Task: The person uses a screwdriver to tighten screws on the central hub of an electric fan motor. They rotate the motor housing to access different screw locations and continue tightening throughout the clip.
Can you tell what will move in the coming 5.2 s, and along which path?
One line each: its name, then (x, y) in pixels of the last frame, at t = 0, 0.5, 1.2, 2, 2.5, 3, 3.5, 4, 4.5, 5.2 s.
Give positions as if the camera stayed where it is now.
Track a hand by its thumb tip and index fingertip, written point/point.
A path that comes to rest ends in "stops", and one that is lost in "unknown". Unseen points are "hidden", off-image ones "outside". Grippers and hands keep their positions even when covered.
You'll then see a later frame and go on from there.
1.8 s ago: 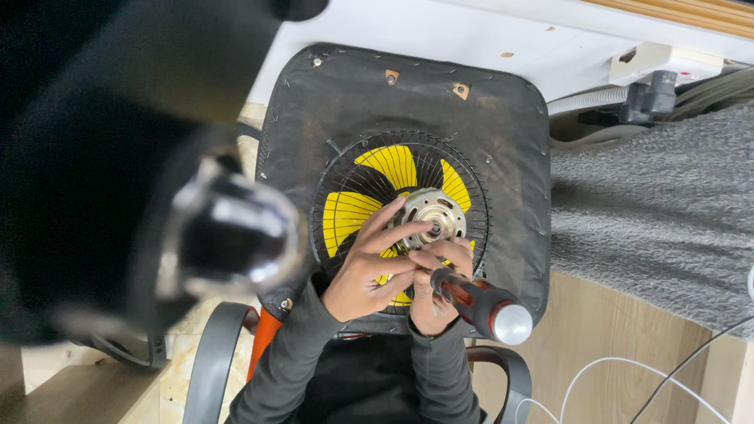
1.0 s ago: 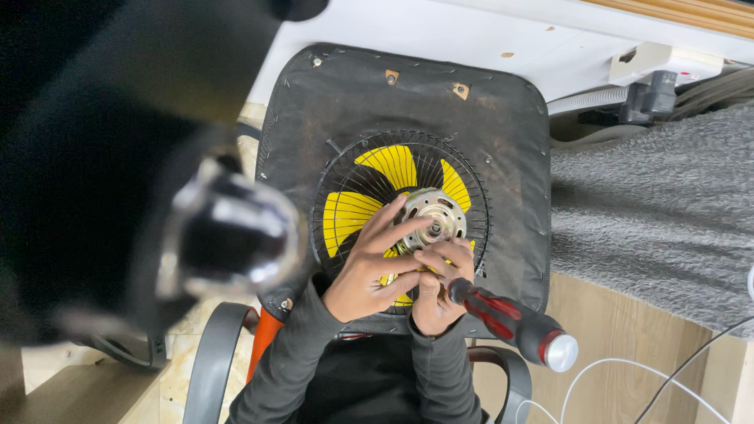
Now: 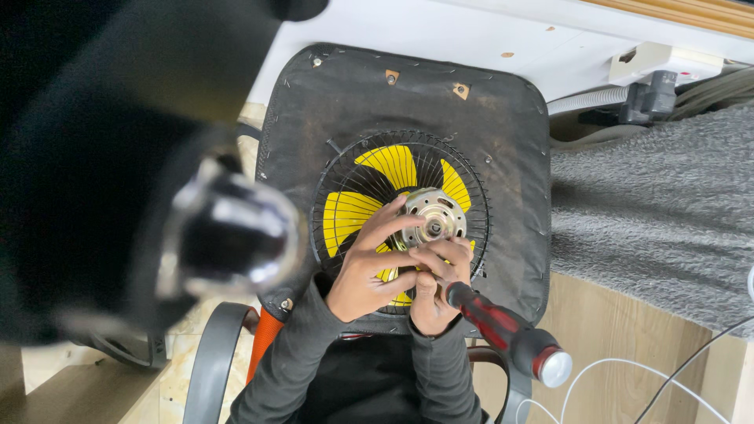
red and black screwdriver: (483, 313) (486, 316) (493, 312) (462, 291) (459, 289) (454, 275) (477, 291) (481, 278) (488, 291) (492, 303)

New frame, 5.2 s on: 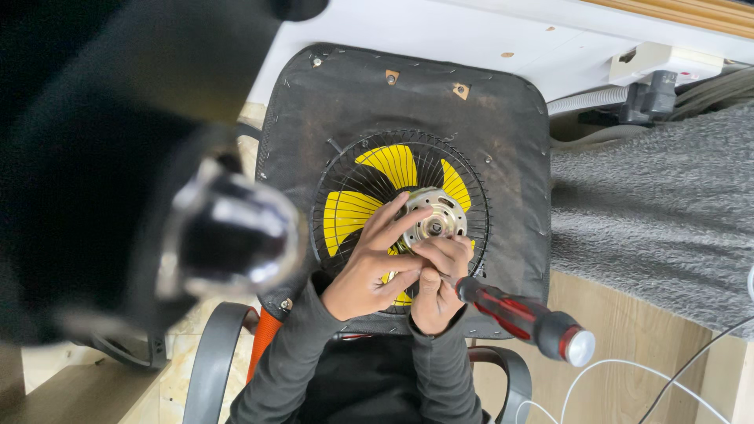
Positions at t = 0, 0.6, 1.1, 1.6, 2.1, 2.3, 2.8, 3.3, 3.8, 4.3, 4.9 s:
red and black screwdriver: (492, 303) (494, 309) (489, 315) (547, 357) (463, 266) (436, 268) (452, 303) (444, 310) (476, 286) (484, 313) (462, 302)
yellow-bladed fan with motor and wire guard: (402, 221) (402, 221) (402, 222) (402, 221) (400, 219) (396, 221) (397, 223) (381, 224) (389, 217) (397, 239) (391, 231)
left hand: (418, 275)/(423, 267) (419, 277)/(424, 267) (421, 280)/(426, 265) (396, 242)/(408, 229) (374, 227)/(373, 196) (374, 232)/(368, 214) (374, 240)/(371, 228) (348, 222)/(350, 213) (366, 221)/(366, 213) (374, 241)/(370, 235) (352, 232)/(352, 223)
right hand: (425, 271)/(418, 248) (424, 271)/(416, 248) (427, 280)/(416, 256) (498, 320)/(483, 310) (442, 264)/(439, 261) (438, 264)/(437, 256) (443, 270)/(442, 265) (429, 268)/(427, 270) (446, 259)/(441, 259) (453, 279)/(449, 279) (440, 269)/(443, 272)

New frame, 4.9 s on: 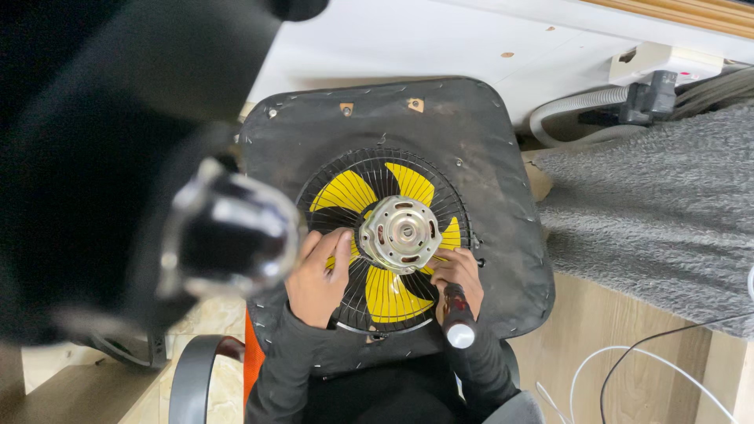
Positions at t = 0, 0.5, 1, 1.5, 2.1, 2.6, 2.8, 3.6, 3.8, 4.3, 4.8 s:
red and black screwdriver: (456, 307) (544, 262) (538, 255) (508, 220) (505, 220) (543, 264) (534, 251) (516, 240) (515, 238) (498, 231) (490, 226)
yellow-bladed fan with motor and wire guard: (384, 238) (386, 231) (383, 230) (385, 214) (388, 218) (400, 220) (406, 219) (400, 218) stops
left hand: (345, 239)/(345, 230) (359, 238)/(357, 227) (359, 242)/(355, 228) (377, 196)/(379, 170) (392, 191)/(399, 172) (403, 196)/(415, 171) (417, 201)/(428, 170) (435, 237)/(443, 219) (433, 247)/(442, 225) (430, 253)/(436, 236) (429, 256)/(440, 236)
right hand: (434, 275)/(436, 277) (498, 259)/(477, 263) (485, 260)/(461, 256) (462, 236)/(445, 245) (468, 243)/(448, 254) (480, 259)/(460, 256) (468, 245)/(454, 249) (448, 238)/(440, 236) (444, 238)/(441, 237) (436, 239)/(444, 236) (441, 239)/(451, 236)

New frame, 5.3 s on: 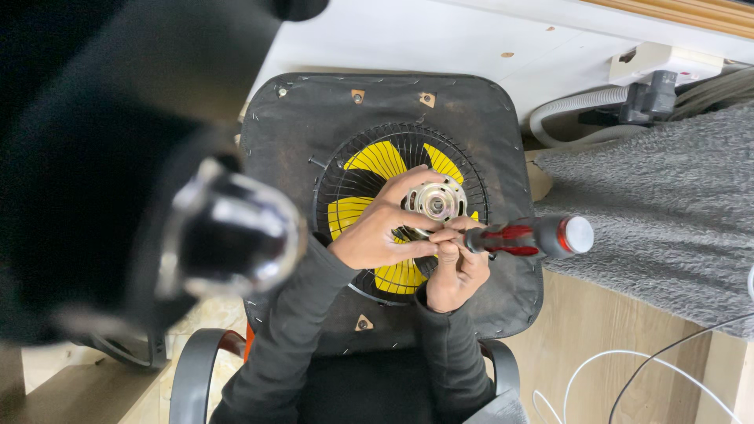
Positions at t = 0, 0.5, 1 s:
red and black screwdriver: (501, 239) (486, 228) (500, 239)

